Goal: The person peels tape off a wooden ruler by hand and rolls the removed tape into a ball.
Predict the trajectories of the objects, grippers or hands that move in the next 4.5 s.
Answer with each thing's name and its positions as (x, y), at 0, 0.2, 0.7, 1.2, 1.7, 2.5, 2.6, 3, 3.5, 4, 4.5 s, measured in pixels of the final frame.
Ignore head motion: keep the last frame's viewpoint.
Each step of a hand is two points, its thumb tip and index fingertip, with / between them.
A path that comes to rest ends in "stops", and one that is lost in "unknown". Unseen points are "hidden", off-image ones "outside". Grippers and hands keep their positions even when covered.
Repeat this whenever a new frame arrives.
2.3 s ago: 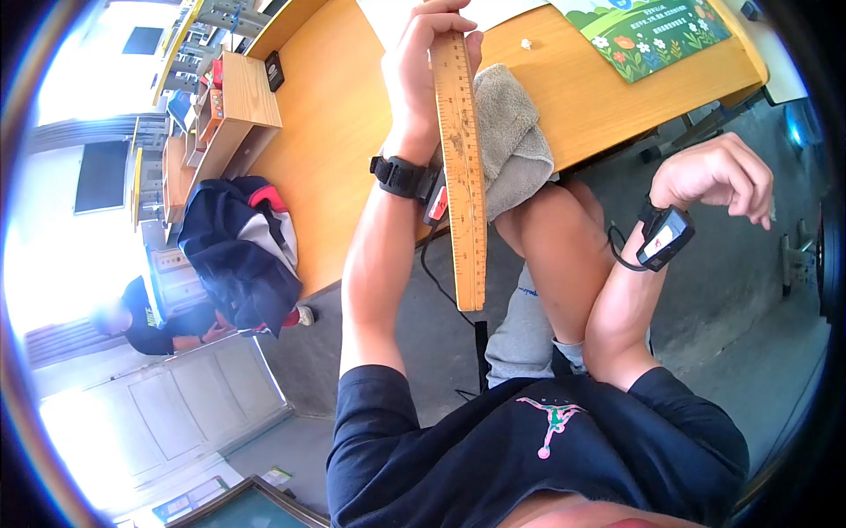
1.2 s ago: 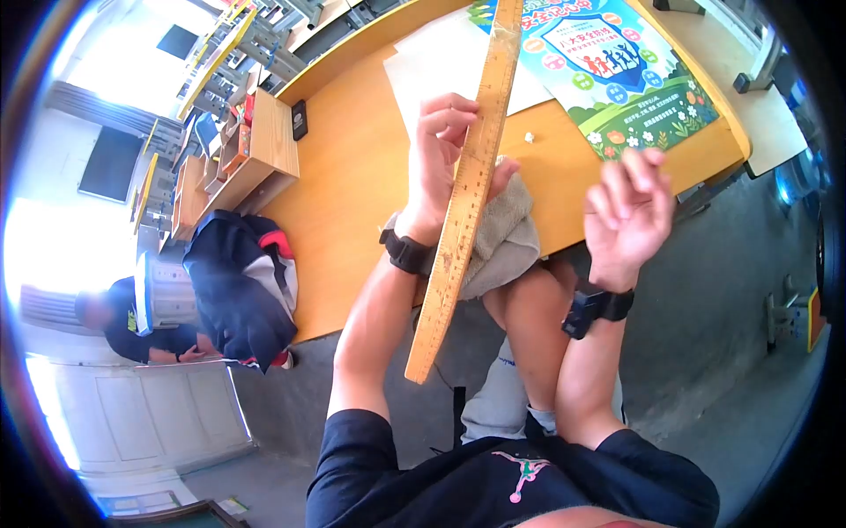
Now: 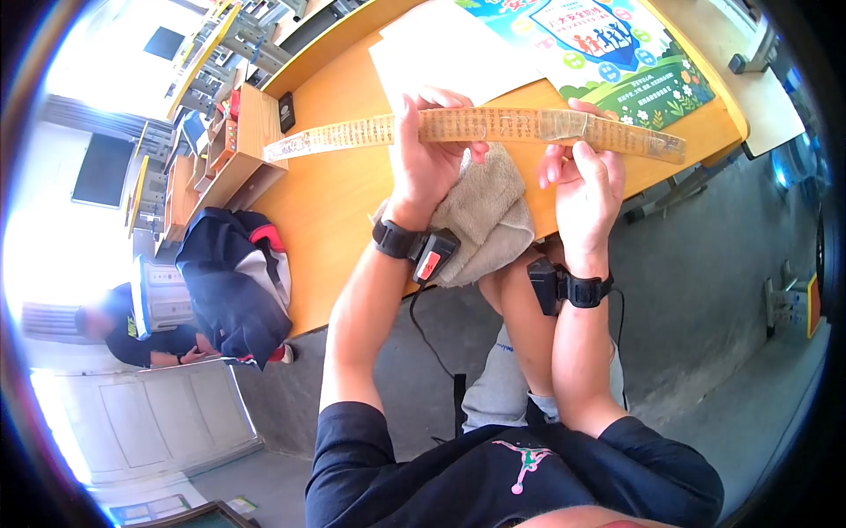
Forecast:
wooden ruler: (469, 124) (470, 128) (465, 132) (461, 134) (453, 144) (487, 146) (487, 149) (486, 166) (498, 153) (498, 142) (492, 128)
piece of clear tape: (566, 125) (561, 131) (566, 139) (576, 141) (581, 139) (571, 150) (566, 157) (554, 196) (582, 167) (582, 147) (568, 142)
left hand: (393, 96)/(451, 108) (394, 97)/(453, 111) (482, 133)/(467, 109) (484, 126)/(473, 117) (505, 144)/(488, 125) (466, 129)/(461, 123) (459, 126)/(460, 122) (464, 124)/(473, 125) (467, 123)/(468, 120) (479, 128)/(469, 115) (470, 125)/(459, 106)
right hand: (582, 142)/(571, 109) (576, 145)/(574, 113) (582, 135)/(581, 121) (596, 131)/(589, 121) (604, 135)/(601, 126) (593, 193)/(598, 93) (576, 214)/(588, 100) (557, 185)/(553, 158) (590, 187)/(575, 164) (604, 141)/(596, 125) (589, 140)/(582, 122)

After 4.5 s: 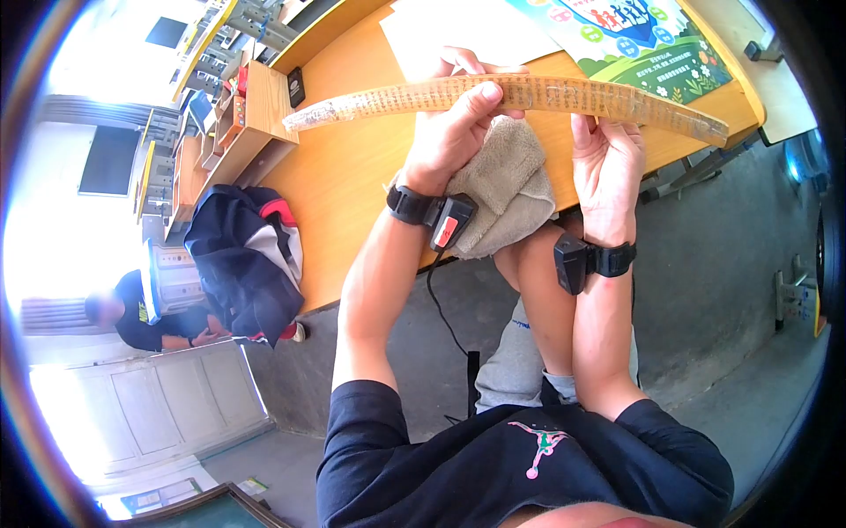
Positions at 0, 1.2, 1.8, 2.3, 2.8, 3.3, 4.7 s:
wooden ruler: (513, 92) (454, 66) (452, 65) (447, 60) (519, 86) (526, 90) (477, 97)
piece of clear tape: (590, 111) (547, 87) (546, 90) (560, 78) (578, 133) (641, 108) (539, 110)
left hand: (490, 88)/(478, 70) (418, 55)/(417, 57) (414, 53)/(412, 55) (413, 51)/(414, 50) (432, 56)/(461, 53) (541, 140)/(523, 152) (515, 106)/(526, 92)
right hand: (611, 109)/(604, 91) (574, 102)/(562, 105) (572, 117)/(566, 121) (605, 98)/(590, 80) (572, 104)/(557, 71) (641, 98)/(622, 79) (585, 84)/(561, 77)

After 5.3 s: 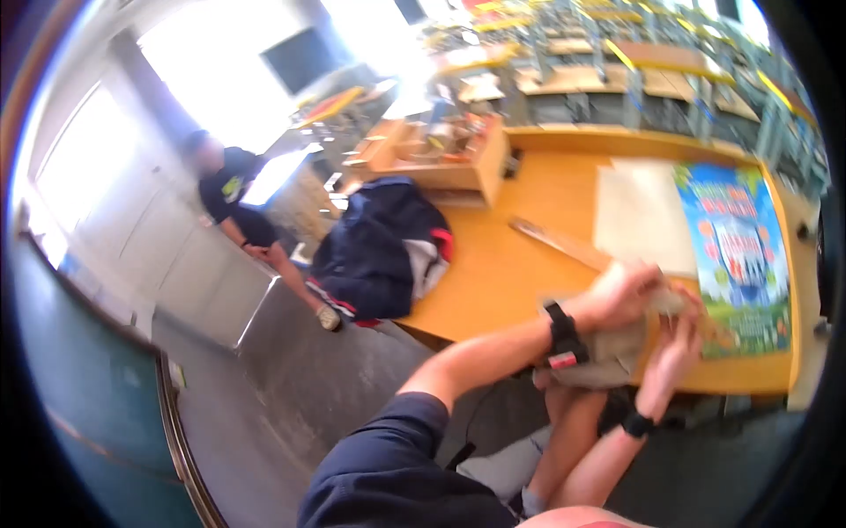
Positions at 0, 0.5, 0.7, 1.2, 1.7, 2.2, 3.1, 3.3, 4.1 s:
wooden ruler: (615, 275) (650, 285) (654, 291) (648, 294) (647, 299) (643, 299) (624, 279) (636, 286) (644, 295)
piece of clear tape: (665, 302) (659, 287) (652, 276) (646, 269) (655, 297) (654, 293) (649, 271) (641, 265) (632, 246)
left hand: (652, 292)/(654, 287) (651, 274)/(657, 273) (649, 266)/(652, 267) (651, 261)/(652, 260) (647, 275)/(653, 275) (646, 277)/(653, 277) (645, 262)/(649, 260) (634, 258)/(643, 251) (635, 241)/(638, 236)

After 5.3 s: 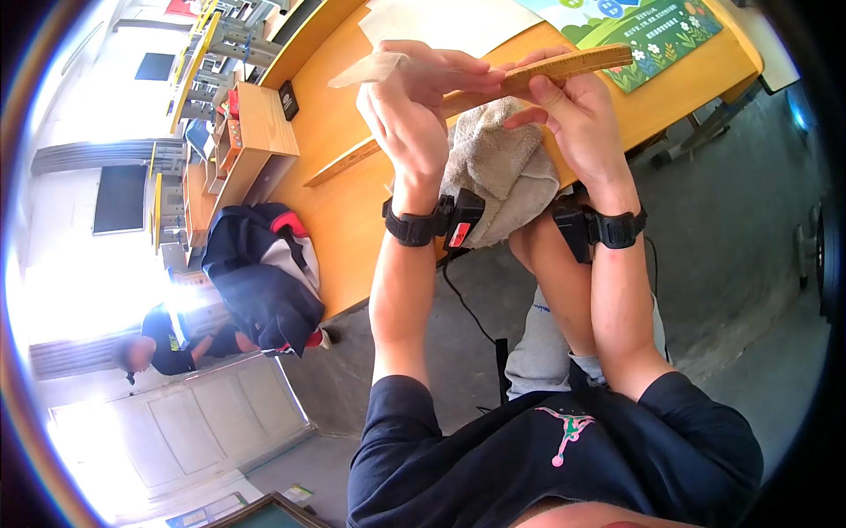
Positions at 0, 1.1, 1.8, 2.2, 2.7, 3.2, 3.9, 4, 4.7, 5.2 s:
wooden ruler: (460, 102) (492, 105) (497, 104) (498, 105) (487, 102) (470, 118) (483, 110) (480, 110) (474, 115) (471, 109)
piece of clear tape: (369, 70) (408, 64) (438, 63) (470, 54) (512, 74) (518, 64) (532, 63) (533, 63) (526, 72) (524, 67)
left hand: (380, 58)/(438, 56) (415, 53)/(398, 40) (439, 52)/(424, 43) (469, 56)/(446, 28) (500, 84)/(484, 64) (521, 92)/(527, 72) (504, 71)/(487, 46) (501, 64)/(483, 36) (508, 75)/(498, 67) (510, 77)/(500, 66)
right hand: (537, 74)/(517, 62) (568, 85)/(565, 57) (570, 82)/(567, 60) (568, 82)/(564, 60) (528, 93)/(533, 61) (538, 80)/(540, 58) (543, 78)/(561, 59) (545, 77)/(561, 58) (538, 84)/(559, 78) (535, 81)/(547, 62)

